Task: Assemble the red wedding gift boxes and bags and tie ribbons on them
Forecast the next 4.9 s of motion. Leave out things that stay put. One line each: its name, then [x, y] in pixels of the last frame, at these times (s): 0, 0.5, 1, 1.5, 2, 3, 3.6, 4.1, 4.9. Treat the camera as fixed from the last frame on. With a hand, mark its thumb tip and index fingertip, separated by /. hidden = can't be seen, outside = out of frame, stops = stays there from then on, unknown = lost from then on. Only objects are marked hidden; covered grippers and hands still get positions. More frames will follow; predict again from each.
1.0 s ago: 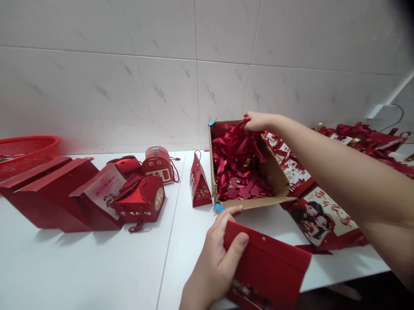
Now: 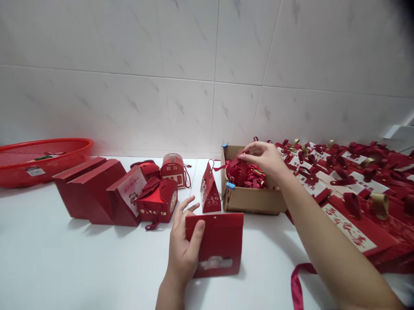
red gift bag with window: [215, 245] [215, 244] [208, 233] [206, 232] [200, 218] [200, 218] [200, 218] [203, 233] [204, 236]
red handle strap with gold stud: hidden hidden [254, 157] [240, 223] [227, 248] [198, 256] [196, 269] [228, 216] [217, 218]
left hand: [201, 220]/[202, 221] [196, 221]/[199, 228] [193, 218]/[193, 216] [193, 223]/[190, 211] [217, 254]/[222, 237] [180, 250]/[195, 240] [180, 252]/[185, 261] [190, 227]/[181, 206] [193, 230]/[199, 223]
right hand: [238, 157]/[244, 153] [248, 158]/[249, 152] [253, 158]/[254, 160] [244, 234]/[244, 238] [219, 267]/[223, 275] [195, 251]/[199, 261] [195, 254]/[189, 274] [226, 215]/[224, 218] [215, 220]/[215, 222]

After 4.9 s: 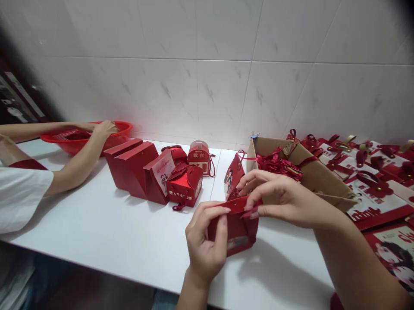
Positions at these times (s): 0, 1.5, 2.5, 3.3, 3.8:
red gift bag with window: [234, 228] [228, 264] [227, 218] [220, 229] [217, 228]
red handle strap with gold stud: [251, 212] [215, 237] [222, 257] [222, 239] [220, 237]
left hand: [222, 219]/[229, 214] [188, 228]/[177, 219] [206, 242]/[226, 241] [207, 233]/[221, 221] [211, 233]/[191, 211]
right hand: [249, 214]/[248, 216] [233, 238]/[237, 240] [241, 231]/[239, 247] [237, 229]/[232, 244] [236, 228]/[231, 234]

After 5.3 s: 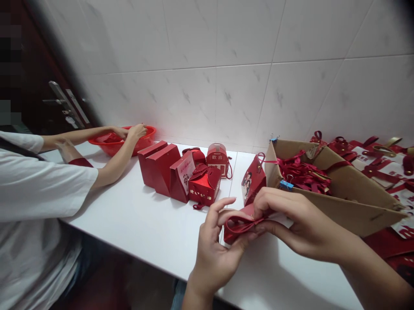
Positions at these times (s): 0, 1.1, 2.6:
red gift bag with window: [241, 226] [245, 230] [253, 220]
red handle strap with gold stud: [241, 224] [238, 217] [253, 186]
left hand: [257, 234]/[235, 204] [249, 219]/[230, 208] [239, 217]/[228, 212]
right hand: [262, 221]/[260, 225] [262, 217]/[255, 221] [259, 202]/[268, 201]

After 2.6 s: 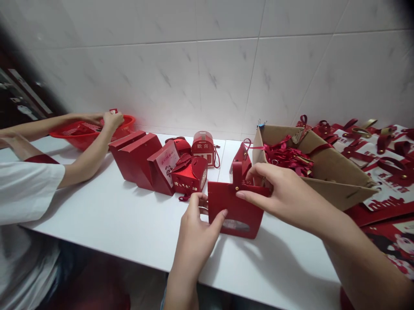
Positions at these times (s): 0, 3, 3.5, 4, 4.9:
red gift bag with window: [235, 210] [220, 185] stops
red gift bag with pink wedding picture: [164, 168] hidden hidden hidden [260, 242]
red handle strap with gold stud: [237, 175] [223, 152] stops
red handle strap with flower-shaped end: hidden hidden hidden [312, 147] [259, 241]
right hand: [241, 192]/[251, 189] [312, 184]/[295, 176] [305, 170]/[288, 163] [307, 152]/[307, 151] [293, 222]/[267, 228]

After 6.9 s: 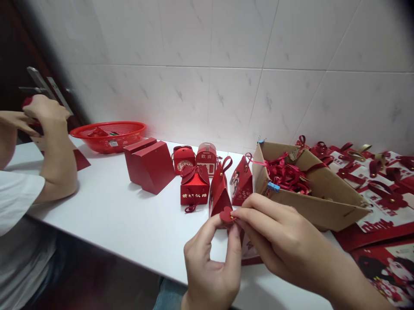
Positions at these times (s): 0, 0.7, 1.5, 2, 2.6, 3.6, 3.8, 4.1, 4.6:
red gift bag with pink wedding picture: [251, 245] [251, 245] [268, 235] [257, 239] [255, 241] [254, 240] [252, 239] [254, 240] [247, 237]
red handle strap with flower-shaped end: [228, 216] [234, 222] [282, 197] [275, 230] [253, 212] [257, 212] [255, 208] [250, 209] [278, 222]
left hand: [235, 231]/[237, 219] [237, 233]/[242, 227] [245, 227]/[228, 202] [239, 219]/[244, 213] [241, 217]/[242, 219] [237, 219]/[239, 215] [233, 217]/[237, 216] [236, 219]/[242, 216] [230, 215]/[233, 215]
right hand: [253, 221]/[232, 221] [254, 230]/[244, 239] [290, 196]/[290, 209] [281, 226]/[285, 238] [259, 212]/[256, 221] [257, 220]/[250, 221] [252, 212]/[247, 217] [252, 209]/[252, 221] [278, 236]/[243, 217]

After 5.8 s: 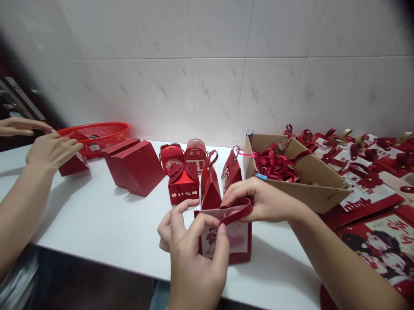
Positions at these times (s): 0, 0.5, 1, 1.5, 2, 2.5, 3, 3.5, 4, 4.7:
red gift bag with pink wedding picture: [228, 236] [228, 236] [228, 235] [228, 235] [228, 235] [230, 236] [229, 239] [232, 236] [248, 220] [247, 222]
red handle strap with flower-shaped end: [237, 211] [236, 209] [237, 207] [237, 206] [238, 204] [241, 202] [240, 203] [242, 205] [258, 195] [272, 196]
left hand: [216, 226]/[219, 232] [218, 221]/[220, 224] [218, 218]/[223, 224] [216, 219]/[221, 226] [216, 215]/[204, 232] [217, 212]/[210, 225] [219, 211]/[209, 222] [222, 212]/[209, 231] [239, 226]/[243, 231] [181, 204]/[170, 200]
right hand: [233, 223]/[222, 217] [230, 223]/[222, 216] [230, 221]/[225, 214] [228, 217]/[226, 215] [227, 226]/[228, 214] [235, 213]/[230, 213] [234, 212]/[233, 214] [240, 213]/[233, 214] [253, 194]/[256, 200] [277, 138]/[271, 138]

